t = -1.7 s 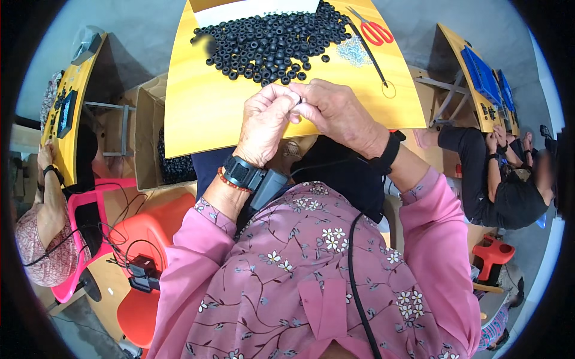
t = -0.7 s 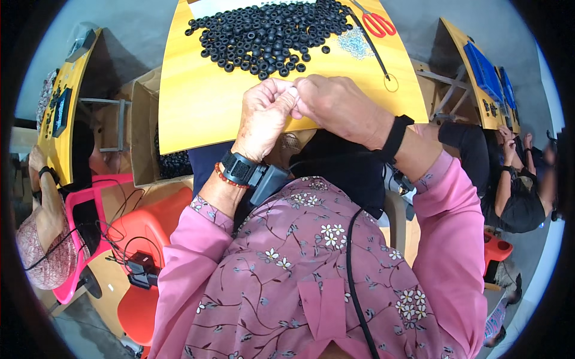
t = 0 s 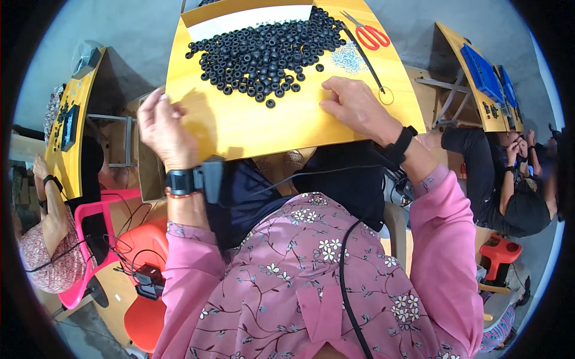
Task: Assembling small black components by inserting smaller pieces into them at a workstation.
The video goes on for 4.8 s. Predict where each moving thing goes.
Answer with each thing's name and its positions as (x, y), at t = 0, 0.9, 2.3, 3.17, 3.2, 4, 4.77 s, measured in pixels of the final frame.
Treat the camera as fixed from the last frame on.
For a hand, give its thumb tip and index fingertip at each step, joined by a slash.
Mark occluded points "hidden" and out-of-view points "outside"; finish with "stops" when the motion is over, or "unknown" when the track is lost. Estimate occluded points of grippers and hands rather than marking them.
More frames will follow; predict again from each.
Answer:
black round plastic bead: hidden (305, 81) (295, 114) stops
left hand: (166, 97)/(160, 92) (128, 124)/(119, 123) (293, 120)/(296, 110) (291, 122)/(295, 113) stops
right hand: (328, 100)/(330, 92) (313, 81)/(310, 75) (294, 70)/(288, 67) (317, 89)/(318, 86) (318, 92)/(318, 89) (360, 78)/(357, 74) (350, 80)/(346, 78)

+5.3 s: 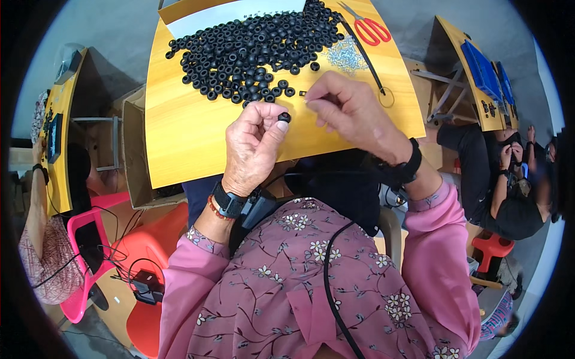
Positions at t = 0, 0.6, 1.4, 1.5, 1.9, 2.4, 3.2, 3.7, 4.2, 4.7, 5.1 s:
small black plastic insert: (303, 93) (303, 93) (303, 93) (303, 93) (303, 93) (306, 95) (291, 110) (288, 110) hidden hidden hidden
tiny silver spring: (305, 103) (291, 115) (287, 117) hidden hidden hidden hidden hidden hidden hidden hidden
right hand: (314, 103)/(316, 100) (297, 115)/(293, 112) (299, 117)/(293, 113) (299, 120)/(292, 114) (325, 99)/(318, 93) (315, 95)/(307, 87) (297, 114)/(291, 106) (295, 114)/(290, 107) (301, 118)/(289, 110) (305, 129)/(294, 121) (294, 128)/(285, 104)

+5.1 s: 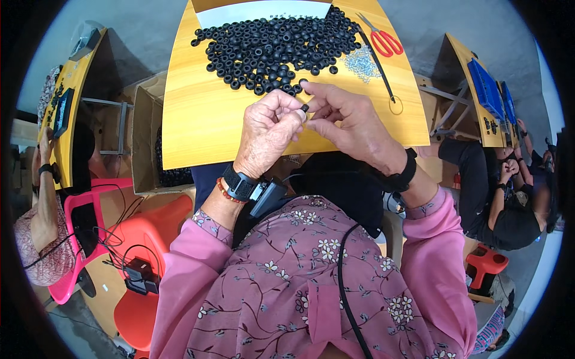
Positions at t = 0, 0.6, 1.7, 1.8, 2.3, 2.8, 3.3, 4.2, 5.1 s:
left hand: (301, 113)/(300, 112) (301, 113)/(304, 108) (296, 114)/(298, 114) (295, 114)/(297, 113) (302, 112)/(301, 114) (302, 115)/(300, 121) (293, 113)/(292, 108) (122, 119)/(114, 122) (252, 101)/(254, 89)
right hand: (311, 123)/(305, 99) (308, 126)/(312, 104) (305, 125)/(312, 117) (305, 125)/(310, 116) (311, 122)/(317, 112) (316, 127)/(314, 117) (306, 130)/(304, 110) (296, 68)/(286, 64) (516, 296)/(515, 300)

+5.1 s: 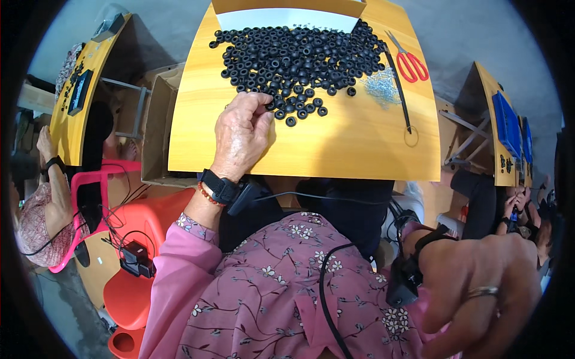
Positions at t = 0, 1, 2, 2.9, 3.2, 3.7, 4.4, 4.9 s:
black round plastic bead: (270, 106) (270, 107) (262, 102) (265, 99) (258, 104) stops
left hand: (265, 113)/(268, 102) (266, 112)/(261, 109) (263, 104)/(261, 99) (259, 103)/(261, 98) (261, 111)/(262, 102) stops
right hand: outside outside (288, 83)/(294, 82) (348, 119)/(349, 113) (338, 126)/(341, 122) (394, 109)/(393, 104) (399, 114)/(397, 109) (400, 114)/(398, 108)

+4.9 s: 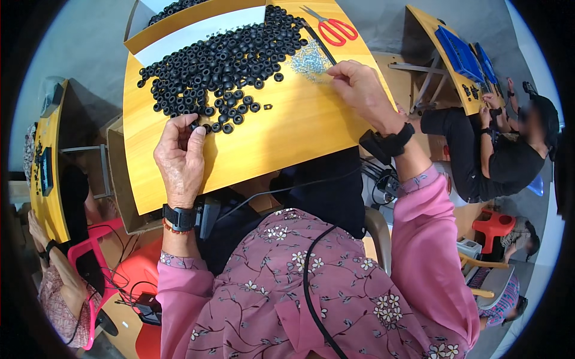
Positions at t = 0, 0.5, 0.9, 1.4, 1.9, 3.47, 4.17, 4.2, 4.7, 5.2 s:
black round plastic bead: (194, 126) (195, 124) (193, 124) (229, 135) (249, 153) (260, 156) (258, 155) (258, 155) (254, 155) (250, 146)
tiny silver spring: hidden hidden hidden (292, 127) (254, 153) (264, 156) (260, 154) (260, 154) (256, 150) (252, 145)
left hand: (200, 128)/(196, 119) (200, 128)/(196, 120) (198, 127)/(194, 118) (233, 145)/(223, 126) (255, 162)/(245, 141) (265, 163)/(258, 151) (263, 162)/(255, 150) (263, 162)/(255, 151) (262, 163)/(253, 151) (254, 152)/(249, 140)
right hand: (336, 80)/(333, 76) (334, 82)/(331, 79) (339, 85)/(338, 83) (302, 126)/(300, 120) (269, 152)/(265, 147) (273, 159)/(272, 153) (274, 154)/(268, 150) (274, 155)/(267, 151) (272, 163)/(263, 160) (280, 102)/(275, 93)

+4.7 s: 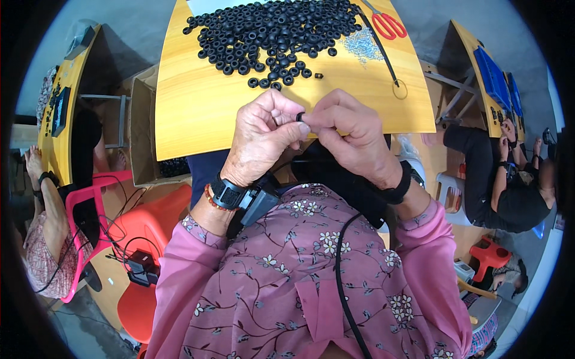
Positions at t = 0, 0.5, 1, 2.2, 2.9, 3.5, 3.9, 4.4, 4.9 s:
small black plastic insert: (319, 75) (319, 75) (328, 85) (310, 102) (307, 106) (309, 111) (312, 108) (309, 111) hidden
left hand: (306, 127)/(300, 113) (300, 115)/(297, 102) (300, 114)/(299, 101) (305, 117)/(300, 104) (310, 120)/(300, 109) (311, 122)/(300, 113) (303, 114)/(301, 109) (303, 116)/(301, 110) (308, 124)/(308, 118)
right hand: (318, 128)/(311, 122) (331, 75)/(327, 65) (330, 89)/(324, 82) (317, 102)/(312, 102) (311, 112)/(312, 109) (318, 116)/(315, 108) (323, 112)/(322, 110) (319, 117)/(315, 111) (329, 130)/(314, 118)

